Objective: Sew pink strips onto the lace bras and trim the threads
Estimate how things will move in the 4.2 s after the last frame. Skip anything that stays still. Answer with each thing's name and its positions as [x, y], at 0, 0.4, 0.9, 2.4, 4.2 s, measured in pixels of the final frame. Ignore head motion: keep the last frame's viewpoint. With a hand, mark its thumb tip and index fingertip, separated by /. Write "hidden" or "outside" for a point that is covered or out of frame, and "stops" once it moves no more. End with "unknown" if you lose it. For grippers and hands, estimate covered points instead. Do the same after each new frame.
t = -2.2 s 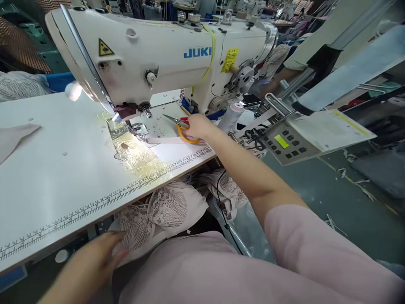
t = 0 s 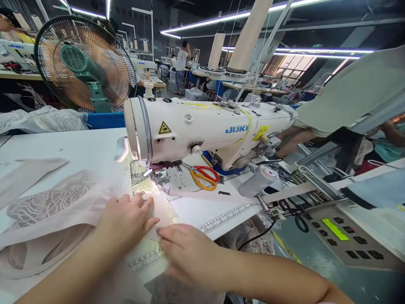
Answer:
pale pink lace bra: [70, 215] [61, 209] [60, 207] [74, 197] [66, 194]
left hand: [150, 215]/[148, 200] [155, 204]/[146, 200] [154, 197]/[150, 184] unknown
right hand: [163, 277]/[158, 247] [159, 272]/[153, 230] [163, 262]/[157, 225] [153, 241]/[153, 210] [157, 236]/[157, 229]

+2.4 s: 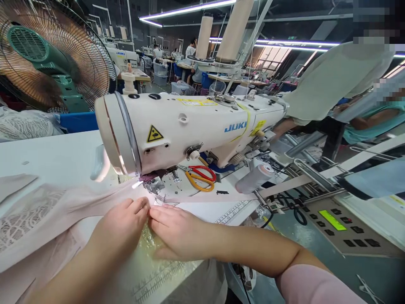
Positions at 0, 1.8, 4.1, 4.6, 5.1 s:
pale pink lace bra: [41, 232] [33, 226] [34, 274] [21, 273] [26, 254]
right hand: [152, 262]/[149, 224] [156, 256]/[156, 245] outside/[131, 266] outside/[141, 256] [153, 276]/[145, 234]

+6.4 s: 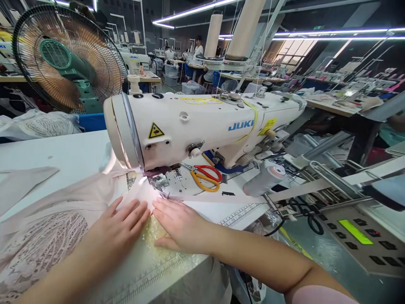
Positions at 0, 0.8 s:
pale pink lace bra: [54, 232] [43, 212]
left hand: [134, 227]/[152, 216] [124, 195]/[141, 189]

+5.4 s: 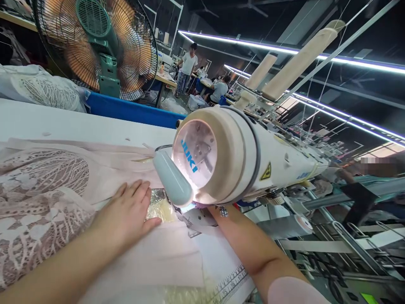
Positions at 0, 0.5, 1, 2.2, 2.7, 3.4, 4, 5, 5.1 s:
pale pink lace bra: [54, 241] [49, 235] [10, 243] outside outside [11, 245] [16, 245] [17, 248] [12, 248]
left hand: [155, 218]/[146, 200] [153, 216]/[146, 188] [157, 220]/[144, 200] [171, 271]/[163, 232] [172, 267]/[163, 229] [171, 232]/[162, 206] [170, 225]/[162, 204] [169, 266]/[173, 250] [177, 275]/[182, 248]

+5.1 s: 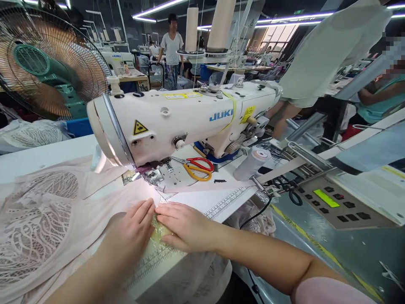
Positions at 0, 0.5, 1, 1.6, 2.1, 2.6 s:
pale pink lace bra: [44, 236] [40, 235] [44, 232] [44, 232] [61, 235] [61, 235]
left hand: [150, 223]/[156, 208] [148, 225]/[155, 205] [147, 221]/[155, 204] [143, 217]/[152, 203] outside/[70, 262] outside
right hand: [159, 242]/[156, 220] [160, 238]/[157, 221] [161, 237]/[158, 220] [162, 237]/[158, 222] [171, 234]/[163, 226] outside

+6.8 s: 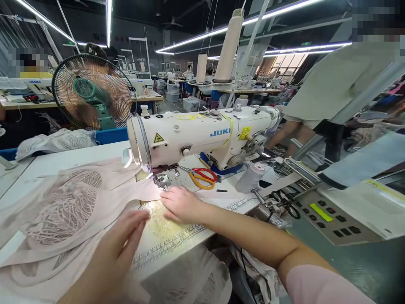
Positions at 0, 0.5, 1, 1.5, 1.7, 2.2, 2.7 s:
pale pink lace bra: [70, 218] [79, 208] [91, 202] [95, 197] [94, 196] [95, 195] [89, 198]
right hand: [163, 216]/[163, 203] [159, 221]/[161, 217] [162, 218]/[166, 217] [163, 219]/[166, 220] stops

